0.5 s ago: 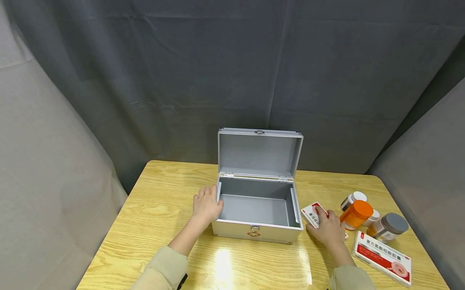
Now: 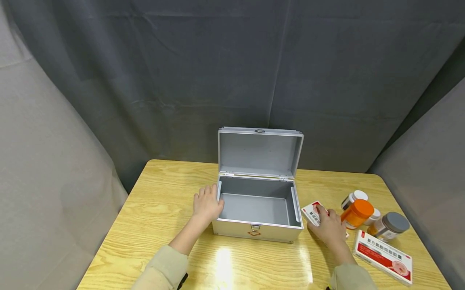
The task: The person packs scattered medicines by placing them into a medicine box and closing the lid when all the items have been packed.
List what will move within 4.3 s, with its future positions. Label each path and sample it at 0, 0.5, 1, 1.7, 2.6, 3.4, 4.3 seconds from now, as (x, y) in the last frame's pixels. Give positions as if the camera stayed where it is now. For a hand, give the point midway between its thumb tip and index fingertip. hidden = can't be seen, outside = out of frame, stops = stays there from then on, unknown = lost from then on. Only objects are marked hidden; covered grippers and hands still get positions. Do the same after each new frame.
red and white medicine carton: (325, 223) (325, 222) (324, 212) (321, 198) (300, 188) (273, 190) (249, 196)
right hand: (317, 213) (317, 210) (319, 201) (318, 188) (298, 184) (268, 188) (245, 196)

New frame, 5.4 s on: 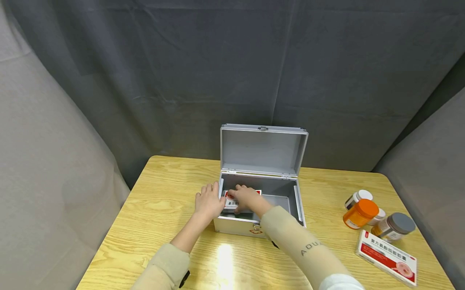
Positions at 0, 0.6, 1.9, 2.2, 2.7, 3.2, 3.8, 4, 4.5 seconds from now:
right hand: (238, 202) (237, 202) (238, 202) (238, 200) (240, 194) (247, 194) (272, 191) (281, 193) (306, 196)

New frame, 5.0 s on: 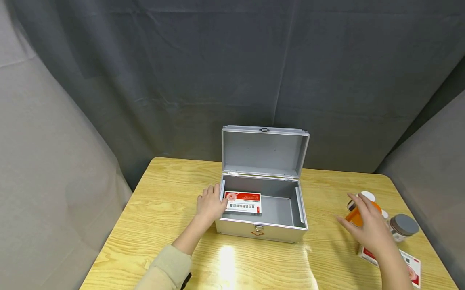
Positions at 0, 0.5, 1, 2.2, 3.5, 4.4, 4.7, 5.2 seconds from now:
red and white medicine carton: (391, 260) (391, 260) (391, 260) (389, 258) (383, 259) (371, 243) (364, 233) (350, 218)

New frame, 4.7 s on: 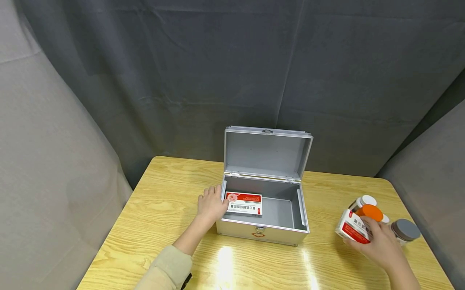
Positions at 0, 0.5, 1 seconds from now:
red and white medicine carton: (366, 237) (352, 221) (334, 206)
right hand: (356, 228) (342, 215) (326, 201)

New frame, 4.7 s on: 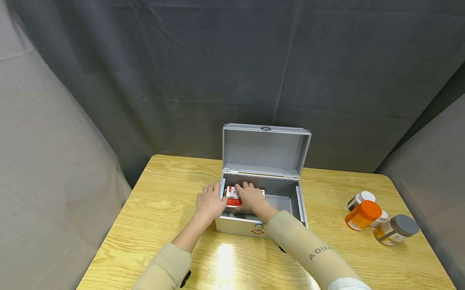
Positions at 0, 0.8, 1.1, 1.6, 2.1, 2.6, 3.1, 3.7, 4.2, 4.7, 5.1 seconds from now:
right hand: (242, 198) (243, 199) (242, 198) (239, 198) (239, 197) (241, 196) (254, 188) (283, 180) (313, 179) (348, 184) (364, 194)

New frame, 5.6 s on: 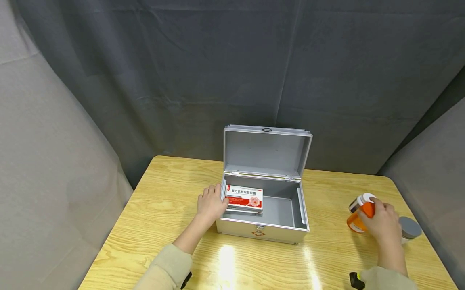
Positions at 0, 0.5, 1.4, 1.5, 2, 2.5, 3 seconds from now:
orange pill bottle: (365, 217) (365, 216) (362, 217) (361, 216) (356, 207) (346, 196) (334, 187)
right hand: (368, 202) (368, 204) (367, 205) (366, 204) (361, 195) (353, 186) (338, 178)

